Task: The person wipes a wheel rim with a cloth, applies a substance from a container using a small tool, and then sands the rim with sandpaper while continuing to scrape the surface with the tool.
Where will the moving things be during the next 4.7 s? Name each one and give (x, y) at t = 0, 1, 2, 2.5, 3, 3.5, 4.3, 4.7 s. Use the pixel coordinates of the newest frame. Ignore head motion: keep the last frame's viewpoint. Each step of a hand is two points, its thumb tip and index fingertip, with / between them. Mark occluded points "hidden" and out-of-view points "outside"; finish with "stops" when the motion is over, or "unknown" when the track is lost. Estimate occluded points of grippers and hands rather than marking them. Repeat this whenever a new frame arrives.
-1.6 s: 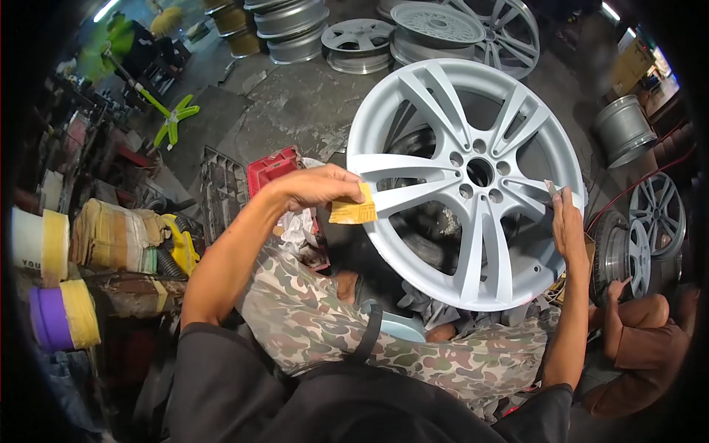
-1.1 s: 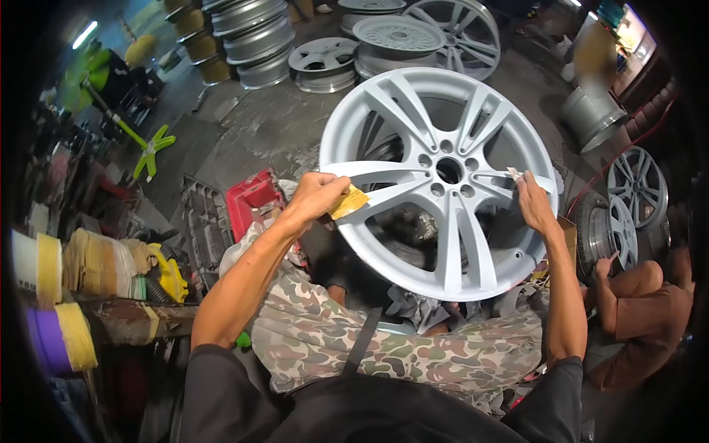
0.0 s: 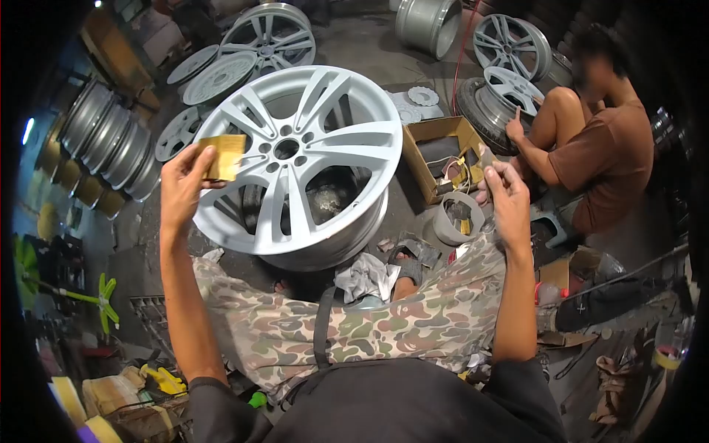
yellow sandpaper piece: (223, 157) (341, 144) (259, 152) (254, 153) (252, 156) stops
small metal scraper blade: (490, 161) (403, 196) (392, 198) (381, 216) (377, 215) (386, 201) (397, 191) (378, 214)
left hand: (210, 148)/(219, 149) (329, 131)/(334, 133) (251, 141)/(255, 143) (245, 143)/(250, 147) (244, 145)/(248, 146) (246, 148)/(249, 151) stops
right hand: (488, 168)/(482, 168) (403, 198)/(397, 191) (398, 206)/(396, 189) (389, 225)/(386, 207) (391, 222)/(386, 204) (398, 206)/(394, 191) (401, 205)/(401, 191) (384, 224)/(383, 208)

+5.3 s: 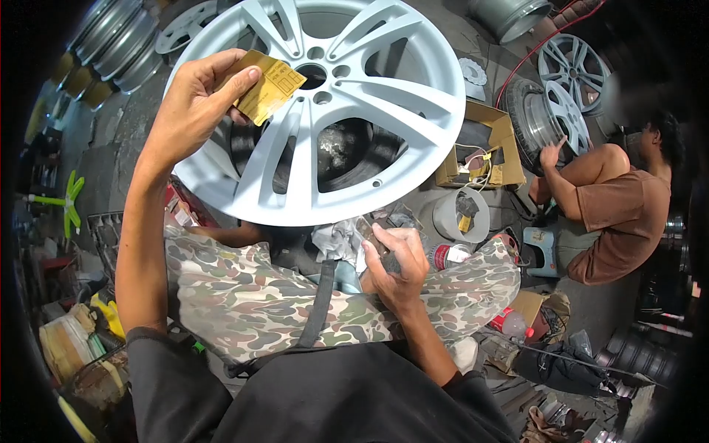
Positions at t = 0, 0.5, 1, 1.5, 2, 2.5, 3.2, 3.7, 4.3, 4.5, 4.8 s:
small metal scraper blade: (368, 233) (351, 238) (421, 203) (336, 235) (448, 176) (451, 189) (453, 179) (452, 178) (460, 171) (449, 185) (457, 160)
left hand: (259, 72)/(265, 75) (252, 72)/(259, 73) (246, 73)/(254, 71) (245, 72)/(252, 70) (257, 64)/(261, 68) (262, 63)/(265, 68) stops
right hand: (370, 244)/(379, 226) (356, 250)/(364, 232) (421, 217)/(420, 208) (342, 239)/(345, 231) (452, 184)/(442, 179) (457, 196)/(448, 189) (455, 192)/(458, 178) (448, 189)/(454, 174) (463, 186)/(467, 169) (456, 198)/(459, 182) (458, 174)/(462, 160)

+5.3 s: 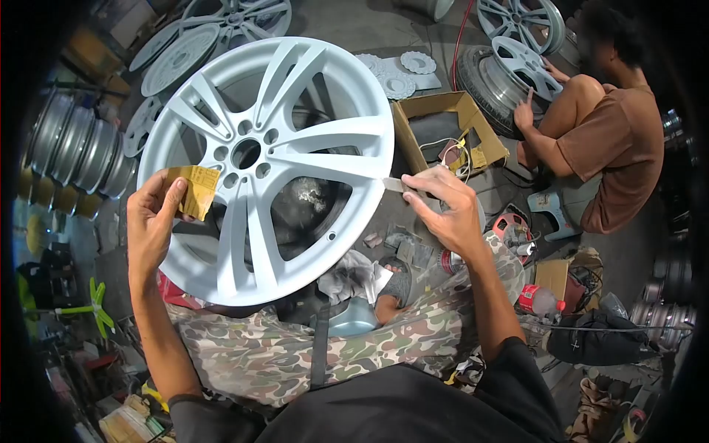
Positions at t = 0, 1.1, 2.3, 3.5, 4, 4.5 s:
small metal scraper blade: (399, 186) (401, 179) (407, 169) (391, 201) (398, 184) (401, 182)
right hand: (413, 195)/(411, 176) (411, 185)/(401, 185) (419, 182)/(418, 164) (393, 211)/(393, 193) (403, 198)/(403, 180) (415, 195)/(412, 173)

